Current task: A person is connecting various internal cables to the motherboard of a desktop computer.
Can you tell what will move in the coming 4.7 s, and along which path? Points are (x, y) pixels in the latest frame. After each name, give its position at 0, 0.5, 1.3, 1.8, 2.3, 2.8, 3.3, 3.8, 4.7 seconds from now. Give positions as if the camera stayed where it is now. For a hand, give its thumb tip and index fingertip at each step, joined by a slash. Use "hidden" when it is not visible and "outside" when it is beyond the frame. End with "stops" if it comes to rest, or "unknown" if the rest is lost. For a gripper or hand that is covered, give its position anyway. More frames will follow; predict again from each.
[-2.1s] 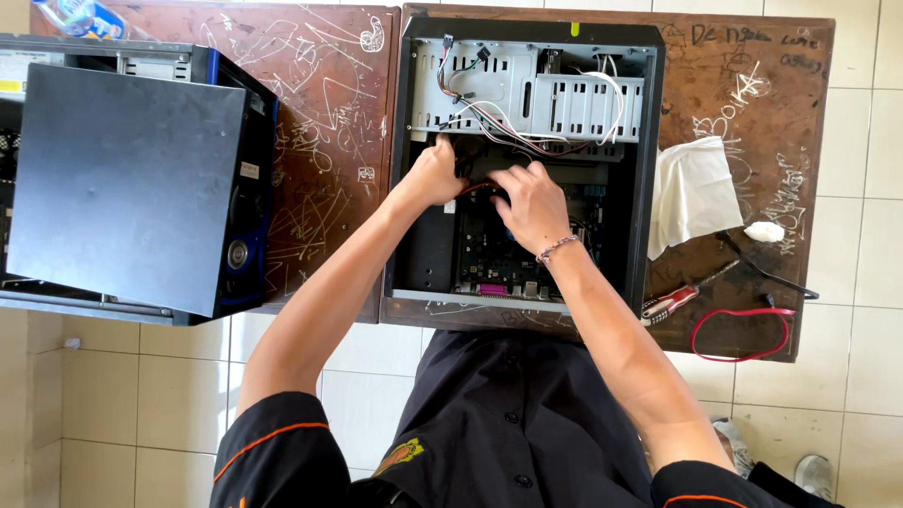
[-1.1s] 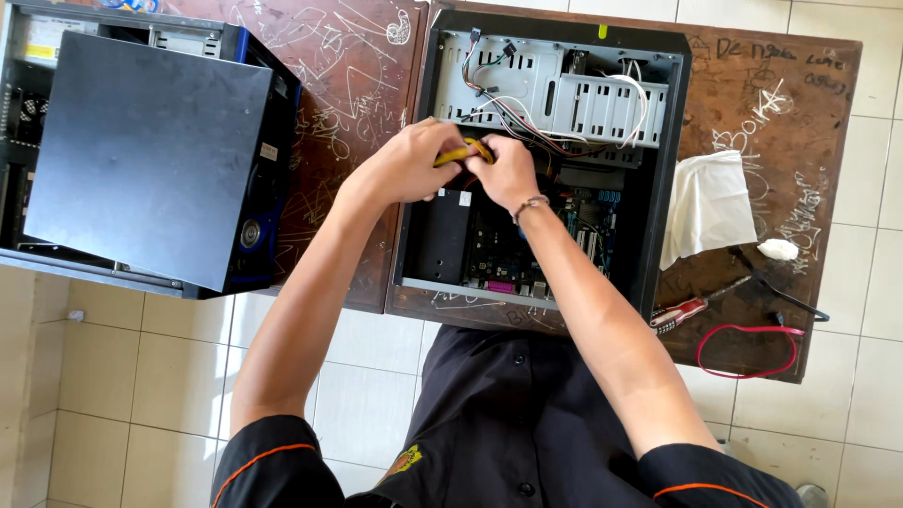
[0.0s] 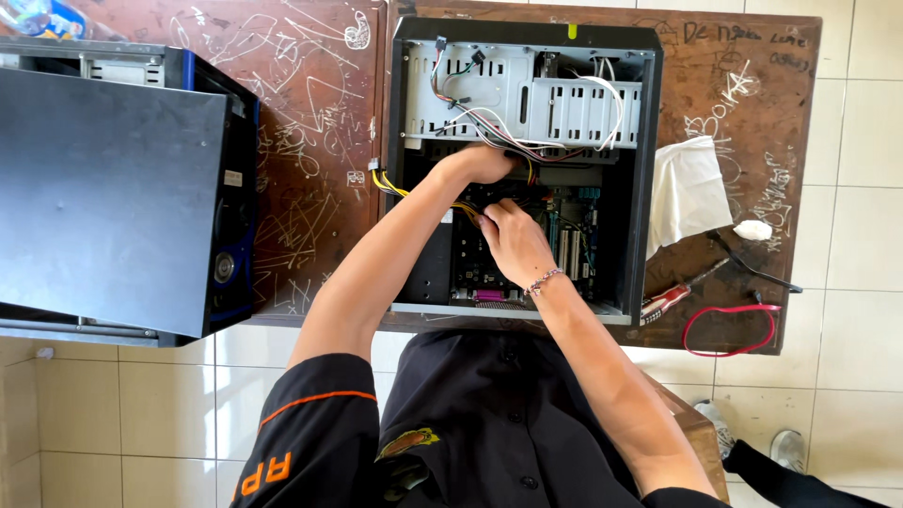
yellow and black power cable bundle: (449, 202) (434, 206) (432, 180) (434, 180) (433, 145) (443, 151) (448, 170) (451, 187) (452, 179)
left hand: (522, 158)/(511, 157) (463, 171)/(457, 173) (393, 194)/(404, 185) (404, 208)/(401, 200) (413, 160)/(400, 176) (432, 170)/(423, 173) (429, 177)/(433, 187) (431, 173)/(433, 180) (423, 178)/(427, 185)
right hand: (481, 219)/(484, 220) (474, 195)/(476, 178) (481, 172)/(471, 155) (476, 171)/(469, 157) (464, 178)/(458, 148) (467, 148)/(466, 150) (457, 140)/(460, 143) (458, 125)/(462, 135) (462, 127)/(463, 140)

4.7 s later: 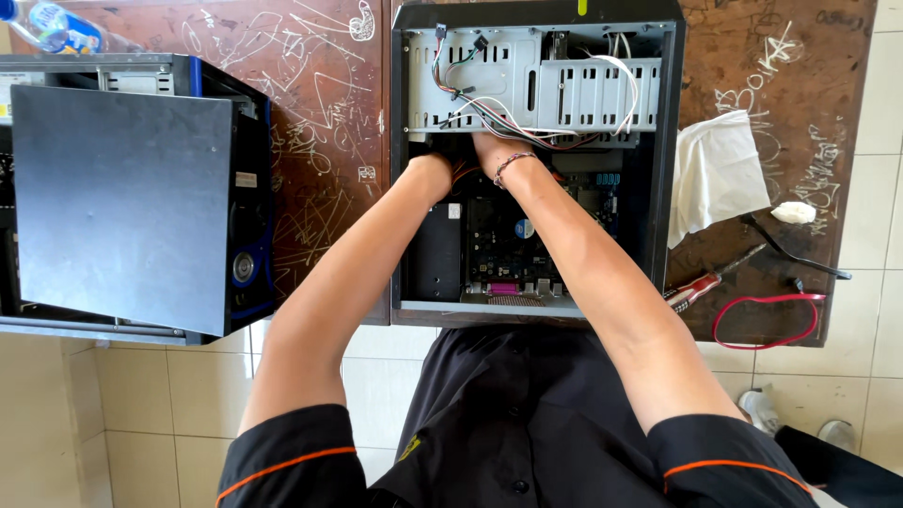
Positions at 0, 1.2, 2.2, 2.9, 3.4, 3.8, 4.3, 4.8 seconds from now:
multicolored cables with black header plugs: (440, 78) (440, 78) (440, 78) (440, 78) (446, 78) (454, 65) (470, 64) (505, 55)
thin white wires with small black connectors: (477, 99) (477, 99) (477, 99) (477, 99) (477, 99) (477, 99) (477, 99) (490, 122)
left hand: (435, 169)/(439, 176) (451, 166)/(450, 160) (438, 159)/(446, 167) (451, 170)/(459, 156) (454, 178)/(459, 171) (452, 179)/(458, 172) (440, 154)/(447, 140) (468, 144)/(470, 126)
right hand: (469, 116)/(471, 129) (487, 164)/(488, 150) (469, 139)/(470, 128) (487, 118)/(478, 115) (432, 52)/(458, 55) (447, 61)/(449, 65) (455, 37)/(461, 20) (511, 23)/(514, 18)

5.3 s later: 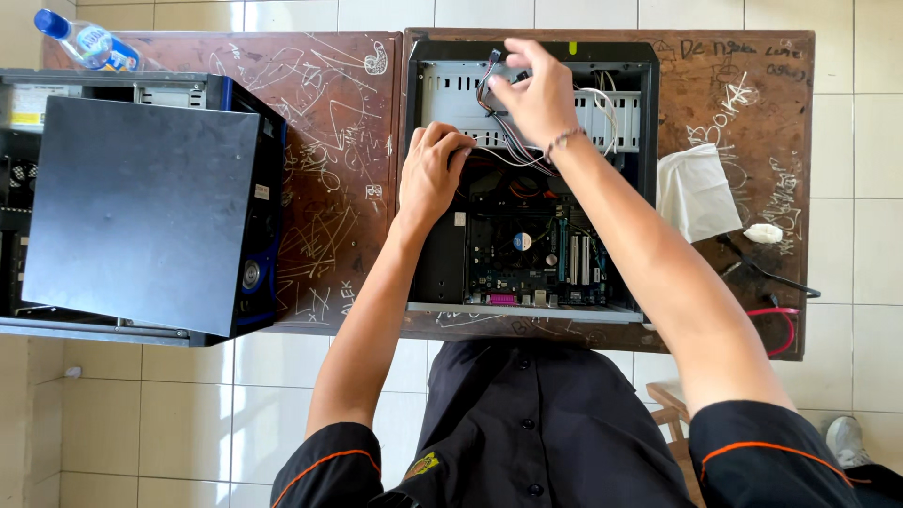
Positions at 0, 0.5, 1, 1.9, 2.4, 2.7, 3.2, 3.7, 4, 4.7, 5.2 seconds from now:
multicolored cables with black header plugs: (485, 93) (502, 116) stops
thin white wires with small black connectors: (487, 150) (498, 147) (566, 154) (582, 167) (596, 173) (597, 172) (613, 178) (613, 186) (613, 185) (609, 175) (617, 186)
left hand: (466, 146)/(472, 145) (488, 149)/(487, 138) (556, 150)/(566, 140) (616, 158)/(614, 137) (629, 168)/(629, 170) (630, 179)/(627, 177) (632, 184)/(633, 178) (634, 185)/(632, 180) (634, 184)/(634, 179) (627, 178)/(632, 186) (633, 183)/(637, 178)
right hand: (490, 80)/(504, 46) (515, 148)/(503, 139) (609, 150)/(600, 132) (615, 163)/(599, 165) (622, 183)/(605, 192) (651, 152)/(645, 144) (665, 162)/(649, 160) (651, 188)/(650, 174) (650, 188)/(649, 178) (639, 171)/(644, 158) (650, 185)/(650, 170)

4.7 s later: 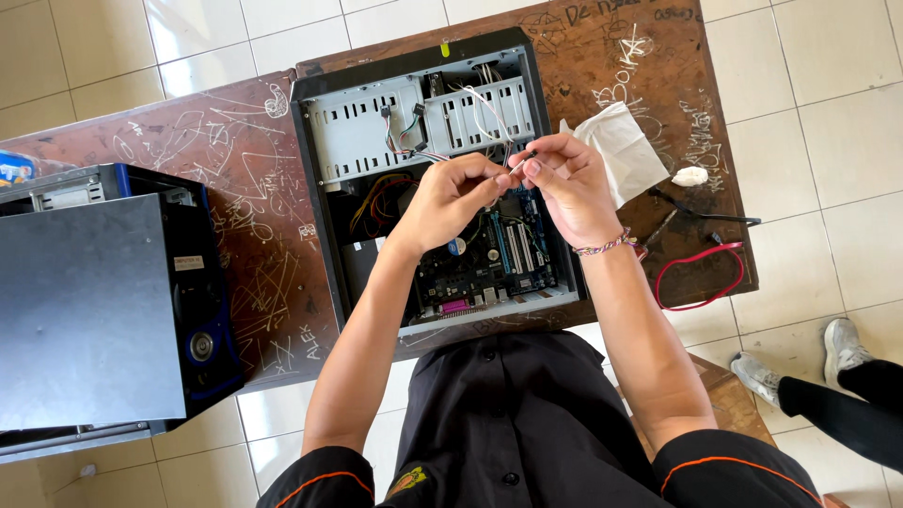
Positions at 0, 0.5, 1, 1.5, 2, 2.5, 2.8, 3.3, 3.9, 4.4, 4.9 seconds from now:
thin white wires with small black connectors: (518, 167) (526, 175) (533, 155) (495, 166) (469, 187) (460, 199) stops
left hand: (504, 180)/(513, 185) (510, 184)/(513, 178) (525, 164)/(525, 169) (496, 174)/(494, 176) (501, 216)/(496, 217) (508, 223)/(506, 221) (509, 222)/(503, 220) (510, 223)/(504, 222) (510, 220)/(503, 221) (510, 218)/(504, 220) (519, 212)/(515, 211)
right hand: (525, 165)/(529, 150) (534, 178)/(532, 163) (532, 164)/(530, 148) (534, 163)/(526, 153) (565, 178)/(565, 163) (580, 197)/(572, 187) (556, 219)/(567, 194) (567, 224)/(565, 206) stops

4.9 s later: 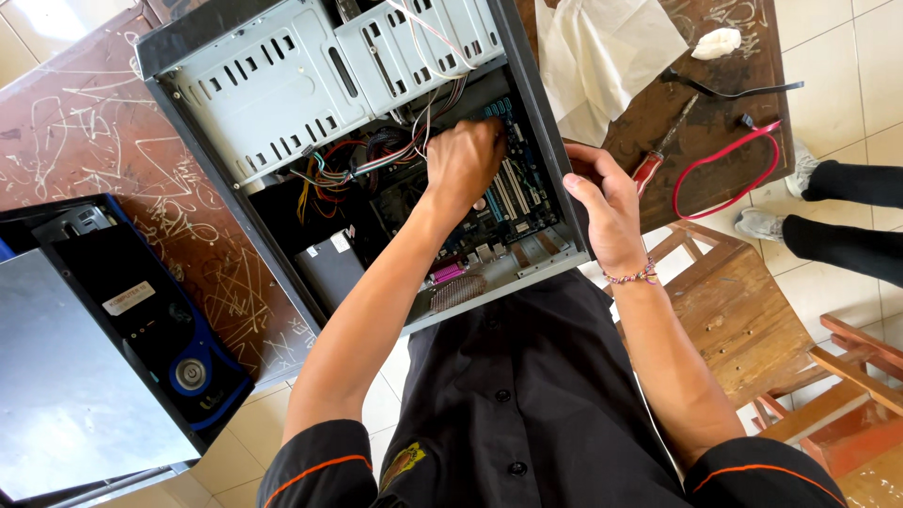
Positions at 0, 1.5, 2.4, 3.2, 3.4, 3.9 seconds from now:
thin white wires with small black connectors: (419, 137) (426, 139) (430, 138) (443, 144) (447, 145) (437, 146)
left hand: (499, 145)/(495, 143) (498, 140)/(495, 141) (498, 140)/(491, 139) (512, 140)/(515, 145) stops

